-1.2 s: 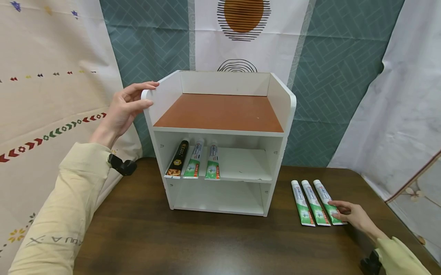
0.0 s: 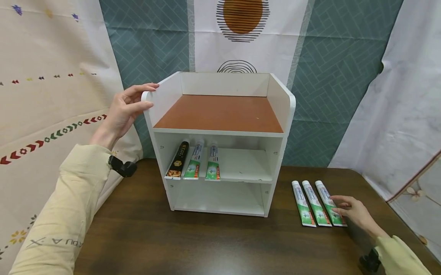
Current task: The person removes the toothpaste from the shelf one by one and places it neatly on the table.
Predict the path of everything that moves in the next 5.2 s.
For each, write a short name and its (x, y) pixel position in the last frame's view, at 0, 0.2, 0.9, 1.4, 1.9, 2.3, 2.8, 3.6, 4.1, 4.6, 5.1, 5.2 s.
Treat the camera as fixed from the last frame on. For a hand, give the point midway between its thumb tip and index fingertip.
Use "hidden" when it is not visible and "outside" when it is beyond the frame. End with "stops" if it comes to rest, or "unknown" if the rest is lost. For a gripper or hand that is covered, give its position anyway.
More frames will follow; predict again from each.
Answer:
green and white toothpaste tube: (213, 163) (213, 163) (213, 163) (213, 163) (213, 163) (213, 163) (213, 163) (210, 163) (221, 166) (229, 170) (240, 191) (245, 197)
right hand: (329, 204) (327, 200) (289, 194) (264, 195) (236, 182) (220, 174) (208, 172) (205, 173) (220, 173) (236, 181) (255, 200) (261, 204)

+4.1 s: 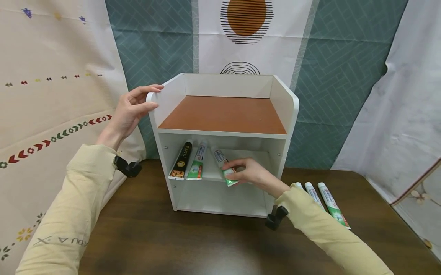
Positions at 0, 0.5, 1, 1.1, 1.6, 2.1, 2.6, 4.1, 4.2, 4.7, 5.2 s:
green and white toothpaste tube: (225, 167) (233, 171) (245, 192) (250, 198) (277, 204) (306, 204) (327, 199) (346, 202) (347, 203) stops
right hand: (223, 173) (239, 181) (258, 201) (263, 205) (293, 210) (324, 209) (341, 207) (346, 211) (346, 212) (348, 215) (348, 217)

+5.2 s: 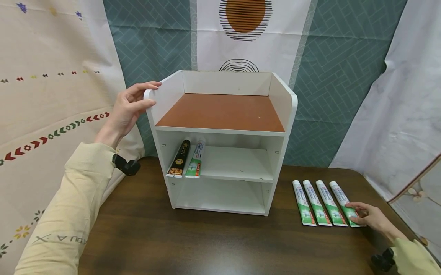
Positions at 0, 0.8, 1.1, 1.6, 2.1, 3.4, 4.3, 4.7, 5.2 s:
green and white toothpaste tube: (346, 203) (345, 205) (345, 205) (337, 208) stops
right hand: (346, 214) (347, 215) (349, 215) (342, 200) (312, 192) (243, 181) (196, 171) (190, 169) (183, 169)

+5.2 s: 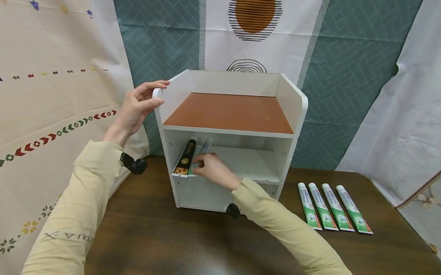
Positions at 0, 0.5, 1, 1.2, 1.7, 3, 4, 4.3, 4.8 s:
green and white toothpaste tube: (201, 157) (199, 159) (208, 161) (211, 162) (222, 166) (275, 194) (327, 198) (337, 196) (345, 197)
right hand: (189, 168) (193, 166) (206, 166) (210, 169) (227, 176) (293, 198) (347, 202) (356, 202) (361, 207)

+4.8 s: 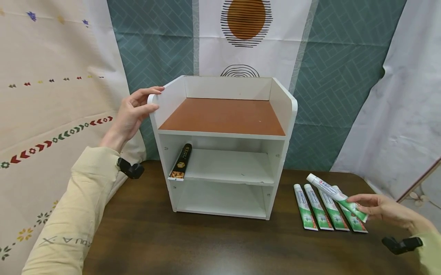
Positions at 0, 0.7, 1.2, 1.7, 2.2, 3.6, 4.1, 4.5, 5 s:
green and white toothpaste tube: (338, 196) (347, 203) (360, 205) (364, 208) stops
right hand: (353, 205) (358, 213) (367, 215) (368, 218) (365, 218) (354, 202) (320, 197) (300, 197) (276, 197)

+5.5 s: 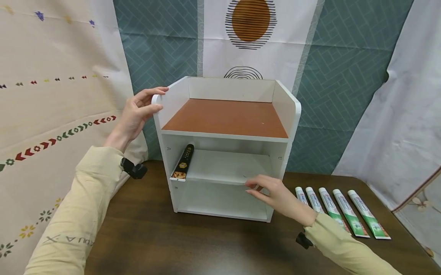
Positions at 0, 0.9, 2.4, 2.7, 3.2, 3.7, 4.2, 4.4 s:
black toothpaste tube: (184, 163) (184, 163) (182, 161) (184, 163) (196, 166) (210, 175) (227, 187) (234, 194)
right hand: (244, 192) (198, 172) (173, 170) (177, 172) (194, 173) (215, 180) (237, 192) (246, 197)

